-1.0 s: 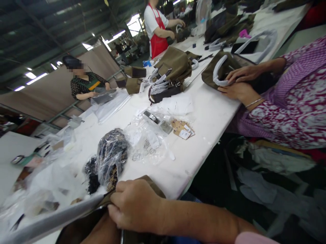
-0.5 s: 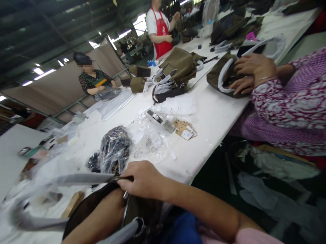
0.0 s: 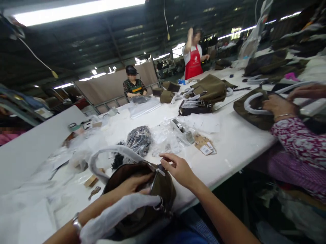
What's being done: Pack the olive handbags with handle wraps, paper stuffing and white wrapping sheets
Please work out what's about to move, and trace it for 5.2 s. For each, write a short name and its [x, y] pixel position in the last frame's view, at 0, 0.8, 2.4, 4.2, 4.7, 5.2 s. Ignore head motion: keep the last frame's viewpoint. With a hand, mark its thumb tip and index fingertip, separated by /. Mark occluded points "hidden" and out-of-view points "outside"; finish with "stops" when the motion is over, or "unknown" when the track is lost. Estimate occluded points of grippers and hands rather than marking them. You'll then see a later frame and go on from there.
olive handbag: [141, 195] [131, 208] [138, 196] hidden hidden [123, 194]
white serrated handle wrap strip: hidden hidden hidden [183, 153] [185, 167] [189, 198]
right hand: [160, 161]/[158, 157] [157, 171]/[157, 164] [174, 165]/[175, 161] [184, 161]/[187, 154] [201, 168]/[195, 166] [184, 193]/[179, 189]

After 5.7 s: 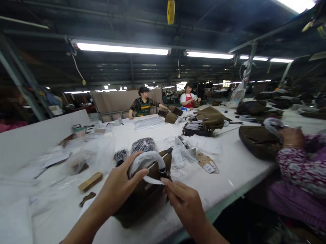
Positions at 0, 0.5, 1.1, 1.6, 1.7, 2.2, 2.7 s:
olive handbag: [143, 193] [142, 198] [135, 201] [139, 200] [138, 203] [139, 199] [140, 198]
white serrated handle wrap strip: [154, 181] [157, 181] [149, 166] [149, 161] [146, 157] [144, 152] [143, 158]
left hand: [145, 167]/[141, 153] [147, 171]/[143, 158] [135, 157]/[135, 146] [145, 153]/[143, 159] [142, 152]/[142, 155] [141, 152]/[140, 145] [136, 155]/[140, 150]
right hand: [167, 189]/[160, 179] [167, 188]/[159, 183] [151, 170]/[147, 180] [159, 172]/[155, 164] [156, 177]/[149, 161] [143, 156]/[142, 160] [142, 156]/[140, 160]

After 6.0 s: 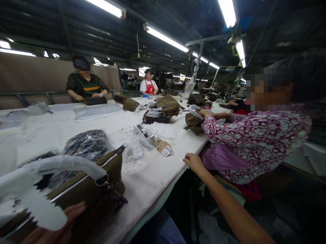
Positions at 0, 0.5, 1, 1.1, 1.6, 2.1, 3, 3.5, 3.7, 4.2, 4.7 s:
leopard-print bag charm: [116, 193] [116, 193] [116, 193] [116, 193] [116, 193] [116, 193] [104, 206] [100, 205] [105, 202] [108, 202] [110, 201]
right hand: [183, 159]/[185, 159] [182, 172]/[184, 178] [170, 212]/[171, 216] [168, 205]/[168, 210] [161, 204]/[159, 207] [130, 204]/[126, 209] [115, 197]/[110, 201] [117, 186]/[114, 190] [116, 187]/[113, 190] [114, 186]/[108, 191] [111, 187]/[105, 189]

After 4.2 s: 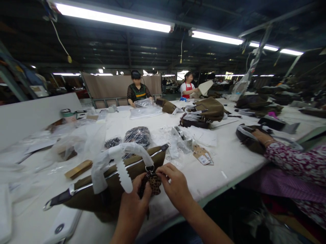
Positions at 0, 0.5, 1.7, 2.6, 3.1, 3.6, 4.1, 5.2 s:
left hand: [149, 182]/[148, 175] [149, 184]/[149, 174] [148, 179]/[149, 174] [152, 181]/[151, 175] [148, 178]/[150, 175] [140, 175]/[139, 175] [150, 176]/[151, 176] [158, 182]/[160, 184]
right hand: [159, 173]/[155, 175] [157, 173]/[153, 173] [156, 172]/[150, 172] [155, 173]/[150, 174] [154, 173]/[151, 173] [168, 175]/[167, 175] [182, 170]/[178, 169] [163, 177]/[161, 175]

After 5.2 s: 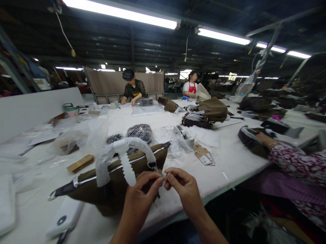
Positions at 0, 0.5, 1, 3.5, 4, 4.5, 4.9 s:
leopard-print bag charm: [158, 176] [158, 176] [158, 176] hidden [155, 181] [163, 182] [169, 173]
white wrapping sheet: hidden hidden hidden outside outside [96, 214] [164, 213]
left hand: [162, 180]/[163, 182] [161, 181]/[162, 181] [158, 183]/[161, 185] outside unknown
right hand: [167, 175]/[164, 173] [164, 179]/[163, 177] [164, 183]/[159, 185] unknown

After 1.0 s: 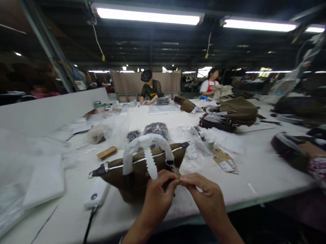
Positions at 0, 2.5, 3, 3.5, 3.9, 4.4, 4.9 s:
leopard-print bag charm: [175, 172] hidden [172, 178] [180, 179] [187, 172] [177, 170] [182, 169]
white wrapping sheet: hidden outside [46, 180] [121, 196] [180, 210] [178, 206] [175, 208]
left hand: [176, 179]/[179, 182] outside unknown

